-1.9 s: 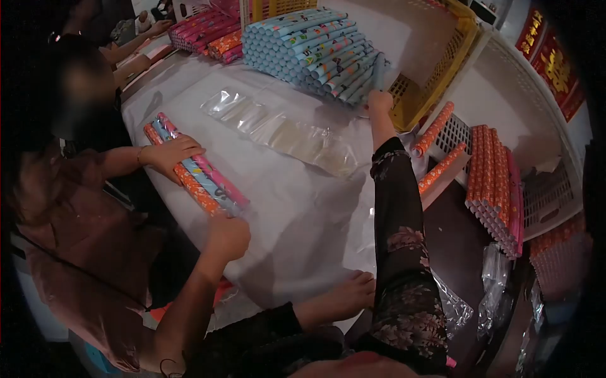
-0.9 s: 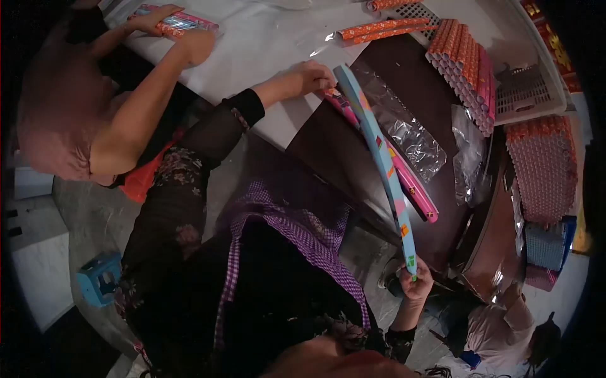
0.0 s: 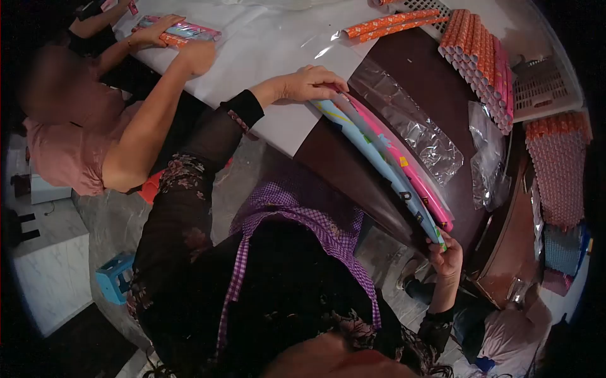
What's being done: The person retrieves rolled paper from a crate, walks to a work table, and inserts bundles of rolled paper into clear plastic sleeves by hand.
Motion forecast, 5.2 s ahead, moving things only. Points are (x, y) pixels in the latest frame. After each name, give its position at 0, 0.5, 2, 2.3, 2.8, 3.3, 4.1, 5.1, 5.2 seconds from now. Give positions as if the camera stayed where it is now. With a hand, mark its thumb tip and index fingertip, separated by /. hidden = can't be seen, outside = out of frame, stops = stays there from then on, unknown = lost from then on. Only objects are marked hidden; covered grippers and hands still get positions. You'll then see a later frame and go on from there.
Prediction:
light blue patterned paper roll: (383, 164) (389, 167) (414, 185) (406, 170) (422, 184) (393, 158) (426, 192) (414, 167) (414, 166)
pink patterned paper roll: (400, 153) (410, 155) (425, 174) (428, 172) (427, 173) (414, 159) (442, 186) (427, 145) (426, 144)
left hand: (333, 95)/(341, 94) (333, 115)/(344, 104) (356, 139)/(384, 103) (358, 142)/(385, 105) (361, 139)/(380, 98) (351, 68)/(370, 77) (365, 144)/(385, 118) (359, 135)/(378, 112) (358, 136)/(377, 113)
right hand: (447, 240)/(434, 225) (450, 235)/(440, 231) (371, 151)/(386, 124) (388, 163)/(412, 127) (377, 159)/(395, 130) (378, 157)/(395, 130) (382, 160)/(400, 134) (470, 45)/(479, 53) (472, 47)/(477, 54)

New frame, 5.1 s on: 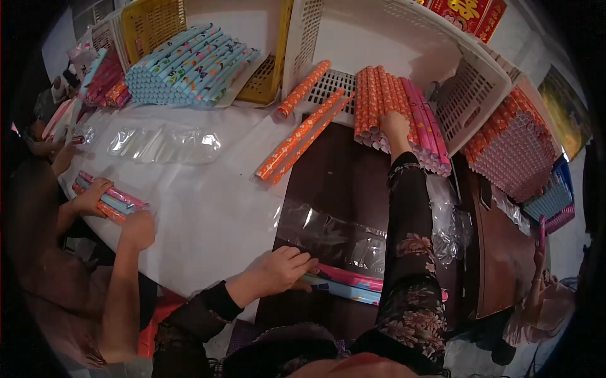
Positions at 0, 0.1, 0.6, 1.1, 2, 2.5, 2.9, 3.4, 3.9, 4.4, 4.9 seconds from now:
light blue patterned paper roll: (365, 296) (364, 294) (369, 299) (367, 301) (374, 305) (364, 302) (364, 295) (377, 309) (374, 304) (369, 303) (370, 299)
pink patterned paper roll: (367, 283) (366, 281) (374, 285) (372, 289) (380, 294) (372, 294) (373, 285) (379, 297) (371, 293) (366, 290) (367, 286)
orange patterned paper roll: (388, 100) (388, 99) (406, 115) (432, 226) (359, 309) (354, 308) (358, 308) (363, 316) (355, 305) stops
left hand: (305, 289)/(314, 262) (305, 289)/(314, 263) (307, 291)/(315, 264) (306, 291)/(314, 263) (308, 282)/(314, 258) (302, 291)/(314, 259) (298, 305)/(316, 265) (300, 298)/(317, 267) (248, 234)/(259, 221) (277, 257)/(280, 238) (284, 271)/(283, 238)
right hand: (384, 116)/(395, 118) (386, 117)/(393, 119) (414, 132)/(413, 139) (431, 323)/(424, 309) (422, 350)/(419, 334) (424, 328)/(426, 318) (424, 322)/(427, 313) (328, 311)/(343, 279) (320, 302)/(326, 267) (318, 301)/(322, 265) (316, 300)/(319, 263)

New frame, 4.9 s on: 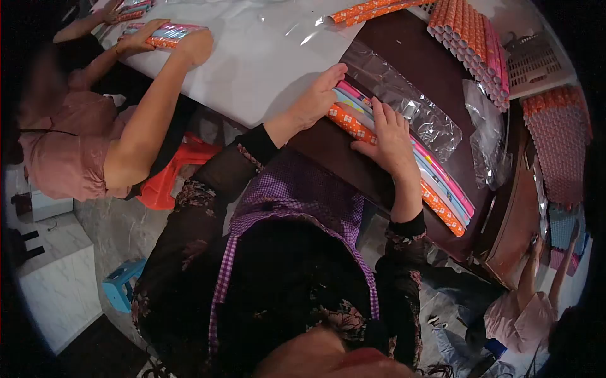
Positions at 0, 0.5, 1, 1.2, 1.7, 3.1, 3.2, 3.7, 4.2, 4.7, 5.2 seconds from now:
light blue patterned paper roll: (415, 161) (415, 159) (417, 164) (426, 182) (431, 178) (426, 174) (427, 174) (426, 174) (427, 173) stops
pink patterned paper roll: (417, 145) (418, 147) (425, 155) (437, 169) (439, 169) (434, 164) (435, 164) (434, 165) (434, 163) (437, 164) (439, 162)
orange patterned paper roll: (400, 163) (404, 166) (414, 177) (420, 191) (421, 190) (418, 184) (419, 183) (418, 183) (421, 183) stops
clear plastic sleeve: (407, 97) (407, 97) (407, 97) (407, 97) (398, 91) (341, 59) (316, 15) (304, 7) (272, 72) (279, 66) (274, 74)
left hand: (336, 98)/(344, 67) (333, 96)/(346, 70) (347, 108)/(361, 88) (365, 101)/(371, 85) (449, 158)/(443, 140) (363, 51)/(358, 59) outside (358, 60)/(356, 60) (355, 87)/(348, 81) (353, 99)/(368, 92) (359, 98)/(366, 92)
right hand: (359, 143)/(377, 98) (361, 141)/(374, 99) (353, 136)/(372, 97) (362, 136)/(374, 105) (366, 132)/(367, 108) (363, 131)/(378, 103) (363, 133)/(378, 103) (364, 131)/(377, 108) (368, 129)/(382, 108) (373, 127)/(385, 103) (378, 124)/(392, 103)

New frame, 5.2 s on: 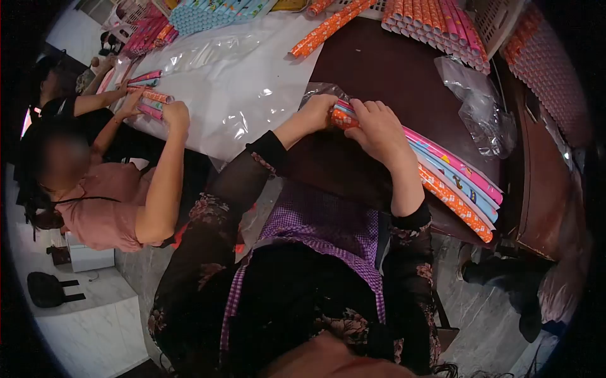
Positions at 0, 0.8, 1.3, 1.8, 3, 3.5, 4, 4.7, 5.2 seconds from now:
light blue patterned paper roll: (420, 157) (426, 159) (425, 162) (422, 158) (424, 160) (425, 162) (413, 151) (402, 146) (404, 142)
pink patterned paper roll: (426, 145) (432, 148) (432, 151) (428, 146) (429, 148) (430, 150) (418, 140) (403, 135) (408, 134)
orange patterned paper roll: (419, 171) (421, 172) (421, 173) (418, 170) (422, 173) (423, 175) (407, 164) (394, 155) (398, 151)
clear plastic sleeve: (262, 120) (274, 119) (289, 110) (295, 136) (267, 94) (278, 97) (275, 101) (280, 101) (288, 91)
left hand: (336, 116)/(340, 108) (342, 128)/(348, 99) (341, 120)/(359, 84) (290, 158)/(276, 142) (342, 140)/(354, 108) (348, 143)/(357, 113) (350, 143)/(363, 110) (362, 153)/(375, 109) (389, 165)/(404, 117)
right hand: (351, 130)/(356, 105) (358, 128)/(361, 110) (353, 131)/(357, 104) (352, 131)/(357, 109) (354, 132)/(360, 110) (351, 137)/(362, 96) (424, 189)/(434, 138) (408, 170)/(414, 131) (404, 162)/(410, 126)

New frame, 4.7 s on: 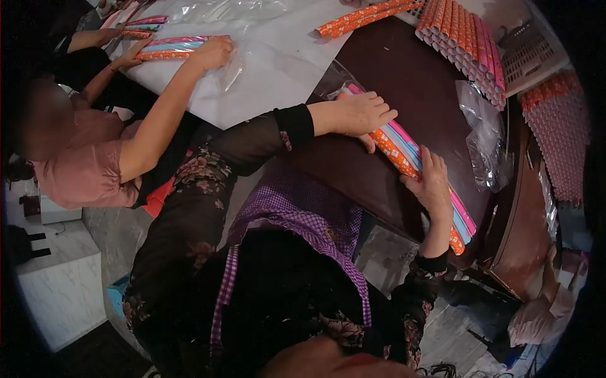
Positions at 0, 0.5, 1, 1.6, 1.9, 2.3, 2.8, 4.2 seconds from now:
light blue patterned paper roll: (409, 156) (412, 152) (416, 159) (414, 160) (401, 144) (398, 134) (422, 164) (413, 159)
pink patterned paper roll: (414, 146) (418, 146) (421, 149) (421, 153) (408, 137) (401, 126) (432, 160) (422, 152)
orange patterned paper roll: (400, 162) (403, 159) (405, 168) (405, 168) (393, 154) (388, 142) (411, 171) (404, 167)
clear plastic sleeve: (298, 76) (310, 68) (320, 80) (330, 82) (323, 79) (320, 83) (363, 102) (348, 95)
left hand: (369, 151)/(393, 113) (392, 169)/(419, 129) (360, 145)/(389, 111) (367, 148)/(394, 115) (372, 155)/(396, 122) (392, 180)/(414, 147) (321, 131)/(326, 99) (386, 172)/(415, 135)
right hand: (408, 180)/(425, 145) (406, 171)/(421, 139) (407, 180)/(427, 146) (432, 216)/(455, 182) (424, 200)/(443, 167) (423, 197)/(444, 165) (443, 234)/(464, 207) (438, 216)/(457, 184)

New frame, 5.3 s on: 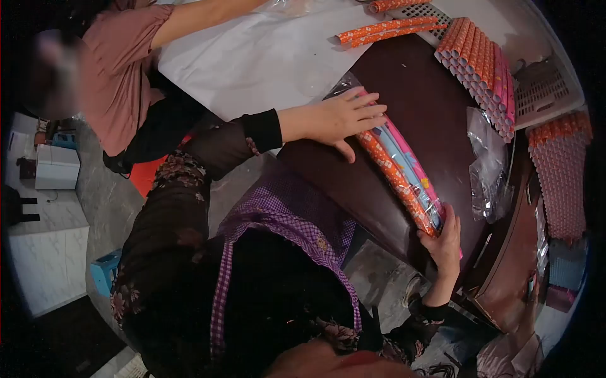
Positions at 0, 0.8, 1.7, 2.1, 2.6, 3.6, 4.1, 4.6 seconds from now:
light blue patterned paper roll: (404, 165) (392, 151) (381, 129) (393, 152) (390, 145) (380, 128) (385, 138) (382, 134)
pink patterned paper roll: (413, 159) (400, 136) (387, 120) (406, 147) (399, 140) (387, 120) (393, 132) (391, 127)
orange patterned paper roll: (393, 173) (382, 158) (368, 138) (384, 159) (383, 154) (372, 136) (375, 145) (374, 143)
clear plastic sleeve: (352, 90) (354, 99) (353, 101) (376, 129) (373, 120) (373, 118) (375, 128) (375, 128)
left hand: (351, 158)/(384, 116) (372, 173)/(410, 138) (375, 174)/(410, 138) (376, 171)/(410, 141) (386, 173)/(415, 148) (397, 196)/(419, 173) (365, 160)/(409, 124) (358, 144)/(389, 111)
right hand: (424, 234)/(448, 203) (412, 212)/(438, 177) (407, 221)/(437, 186) (420, 249)/(459, 224) (422, 232)/(453, 207) (425, 227)/(451, 206) (425, 191)/(430, 190) (421, 177)/(422, 193)

